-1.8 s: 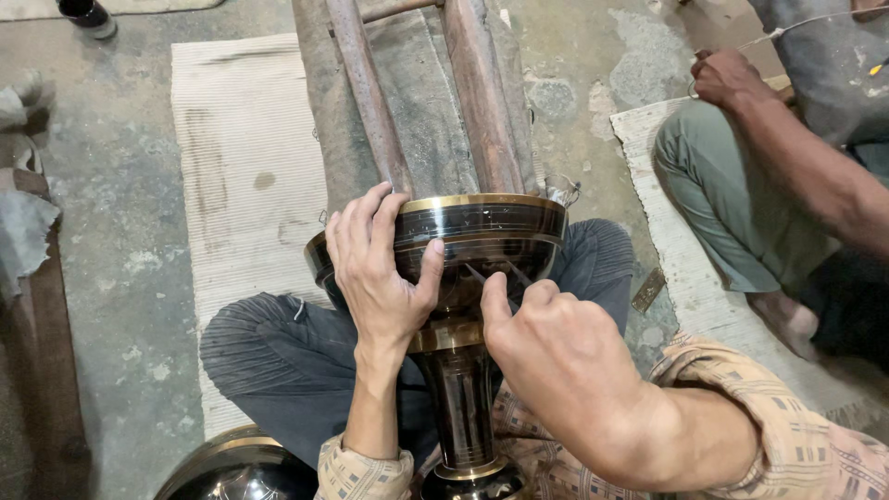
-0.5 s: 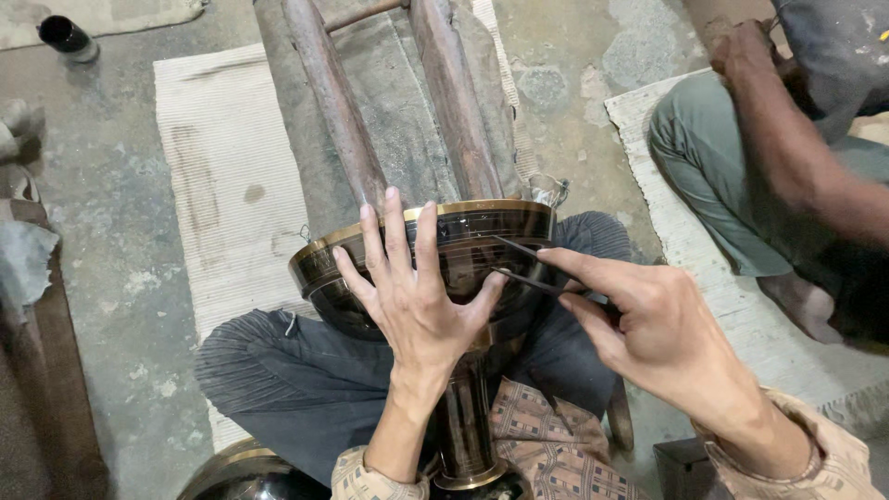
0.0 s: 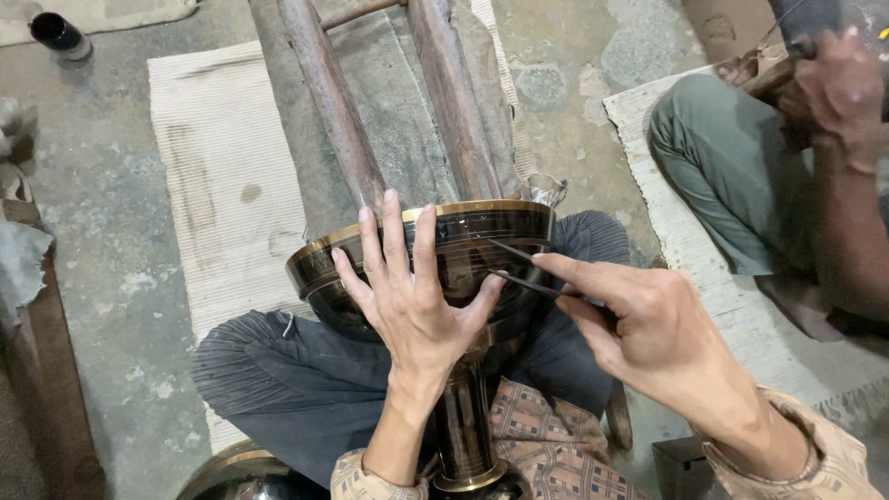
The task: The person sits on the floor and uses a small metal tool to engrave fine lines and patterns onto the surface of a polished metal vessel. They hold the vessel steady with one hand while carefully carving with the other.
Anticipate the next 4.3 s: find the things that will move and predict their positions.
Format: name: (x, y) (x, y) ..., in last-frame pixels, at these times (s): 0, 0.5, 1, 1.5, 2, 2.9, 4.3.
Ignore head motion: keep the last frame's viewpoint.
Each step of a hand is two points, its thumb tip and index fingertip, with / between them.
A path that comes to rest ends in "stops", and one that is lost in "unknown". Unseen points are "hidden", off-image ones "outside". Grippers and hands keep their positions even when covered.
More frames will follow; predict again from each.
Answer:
black and brass polished vessel: (438, 306) (436, 306) (435, 305) (420, 304) (416, 303) (425, 298) (439, 291)
metal divider compass: (542, 274) (537, 273) (502, 265) (482, 283) (481, 285) (492, 299) hidden
left hand: (495, 276)/(426, 208) (495, 274)/(426, 205) (414, 243)/(364, 195) (404, 239)/(355, 202) (404, 238)/(355, 203) stops
right hand: (565, 306)/(542, 255) (562, 302)/(536, 254) (569, 305)/(508, 242) (514, 330)/(462, 263) (505, 335)/(461, 271) (496, 333)/(514, 269) (545, 246)/(504, 233)

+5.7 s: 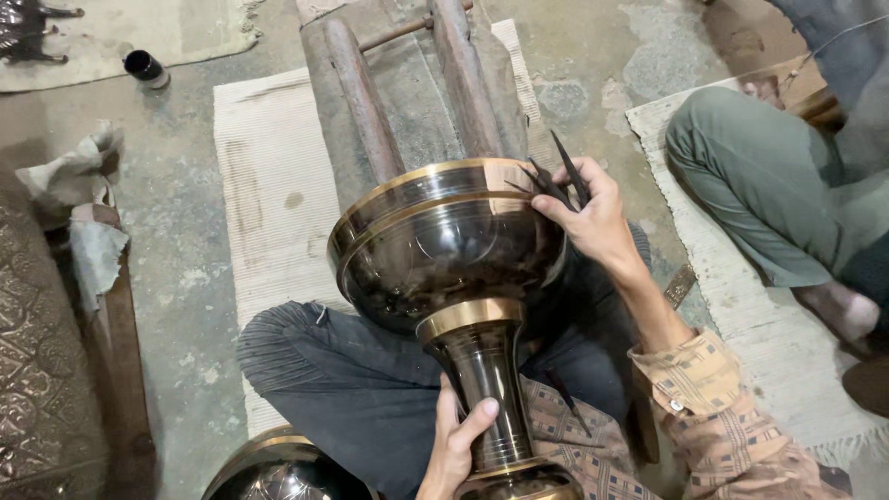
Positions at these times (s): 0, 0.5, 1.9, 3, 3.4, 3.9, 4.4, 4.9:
metal divider compass: (558, 178) (538, 157) (634, 320) stops
dark-handled engraving tool: hidden hidden (643, 352) (534, 202) (539, 203) (544, 207) (539, 210) (539, 216)
left hand: (489, 401)/(472, 358) (488, 414)/(489, 370) (457, 442)/(458, 407) (559, 443)/(555, 451) (562, 448)/(558, 451) (452, 437)/(485, 368) (435, 185)/(438, 146) (432, 182)/(438, 145)
right hand: (536, 202)/(557, 184) (514, 178)/(539, 157) (615, 339)/(620, 335) (491, 221)/(495, 178) (493, 220)/(493, 202) (493, 222)/(496, 219) (491, 225)/(494, 225) (491, 230)/(495, 231)

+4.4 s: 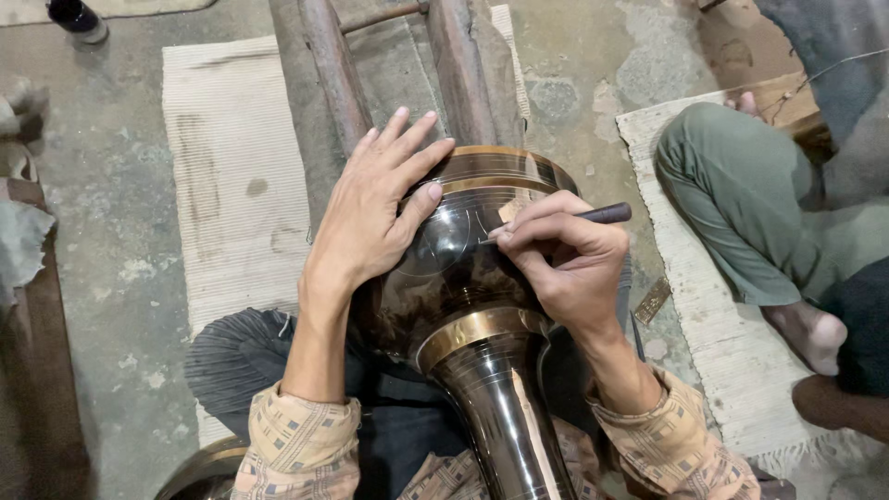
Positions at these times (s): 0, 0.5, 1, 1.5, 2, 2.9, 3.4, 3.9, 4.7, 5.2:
dark-handled engraving tool: (558, 225) (557, 230) (559, 243) (562, 253) (563, 266) (562, 269) (505, 228) (507, 237) (510, 233) (513, 232)
right hand: (502, 236)/(508, 238) (502, 242)/(508, 244) (501, 252)/(510, 257) (504, 260)/(513, 270) (505, 275)/(514, 286) (506, 286)/(514, 293) (447, 264)/(446, 257) (455, 262)/(451, 271) (480, 272)/(470, 281) (484, 272)/(472, 281)

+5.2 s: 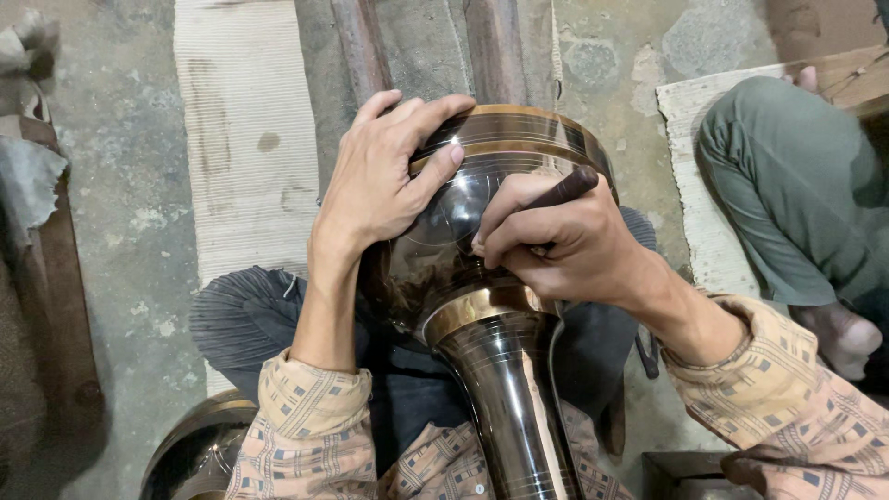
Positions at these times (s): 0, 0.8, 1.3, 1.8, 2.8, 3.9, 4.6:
black and brass polished vessel: (486, 272) (489, 273) (493, 271) (499, 265) (502, 262) (493, 262) (484, 265)
dark-handled engraving tool: (542, 207) (564, 223) (581, 232) (628, 250) (622, 259) (601, 275) (587, 283)
right hand: (507, 248)/(493, 256) (522, 271)/(522, 273) (536, 276)/(538, 276) (568, 236)/(579, 248) (564, 239)/(575, 253) (535, 258)/(547, 276) (521, 271)/(533, 287)

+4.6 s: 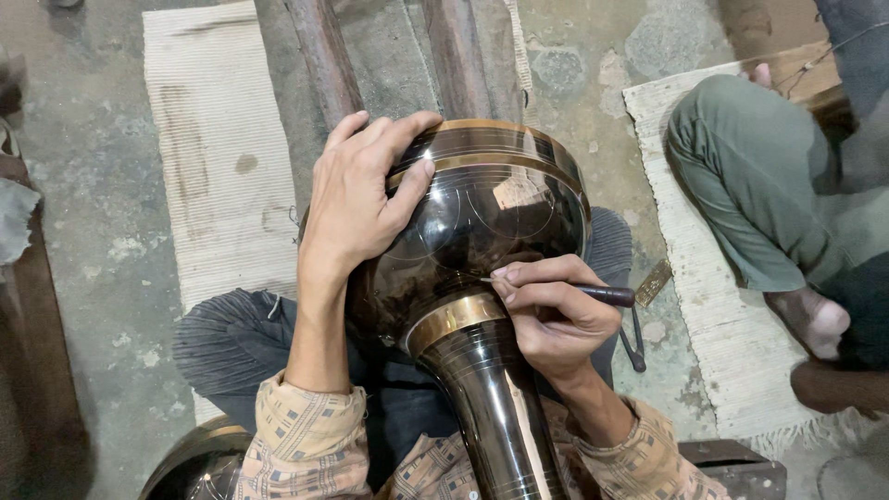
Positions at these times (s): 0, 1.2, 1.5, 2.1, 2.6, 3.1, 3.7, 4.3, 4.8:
dark-handled engraving tool: (561, 289) (507, 213) (510, 209) (521, 214) (534, 220) (546, 224) (589, 236) (592, 260) (590, 263)
right hand: (496, 281)/(509, 296) (455, 249)/(453, 258) (464, 247)/(461, 260) (482, 259)/(477, 266) (493, 259)/(489, 269) (503, 266)/(500, 274) (527, 236)/(542, 247) (536, 245)/(546, 254) (535, 247)/(545, 258)

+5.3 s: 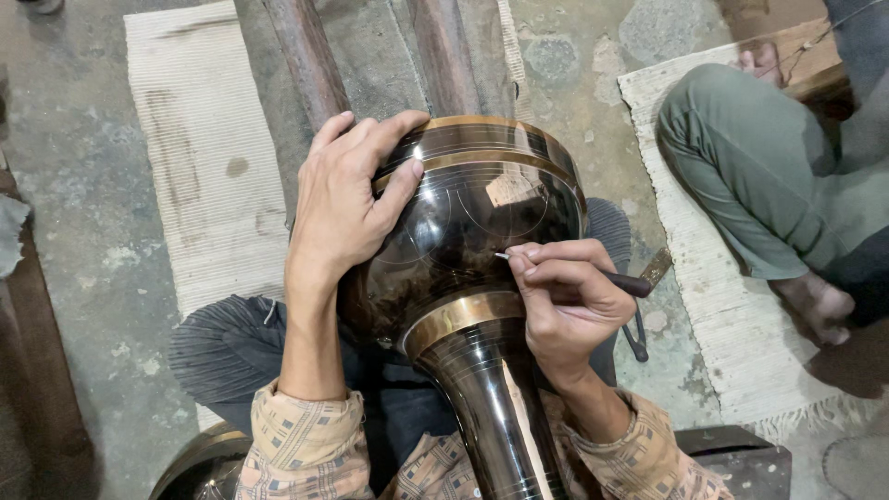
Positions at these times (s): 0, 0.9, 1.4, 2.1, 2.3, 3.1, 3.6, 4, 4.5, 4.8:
black and brass polished vessel: (461, 275) (458, 273) (454, 274) (455, 282) (456, 282) (453, 274) (455, 292) (439, 277) (457, 286) (458, 281)
dark-handled engraving tool: (575, 272) (569, 277) (561, 282) (578, 270) (655, 241) (612, 196) (603, 176) (589, 147) (611, 168) (611, 168)
left hand: (422, 157)/(425, 111) (415, 159)/(417, 115) (415, 156)/(417, 114) (418, 163)/(421, 119) (420, 165)/(419, 117) (343, 203)/(341, 148) (411, 380)/(360, 353) (495, 423)/(495, 420) (552, 468)/(556, 482) (564, 466)/(557, 457)
right hand: (516, 257)/(526, 273) (508, 265)/(518, 282) (497, 272)/(508, 287) (524, 275)/(535, 283) (630, 236)/(636, 225) (573, 191)/(567, 195) (546, 199)/(557, 179) (524, 165)/(540, 152) (556, 171)/(553, 172) (556, 172)/(552, 175)

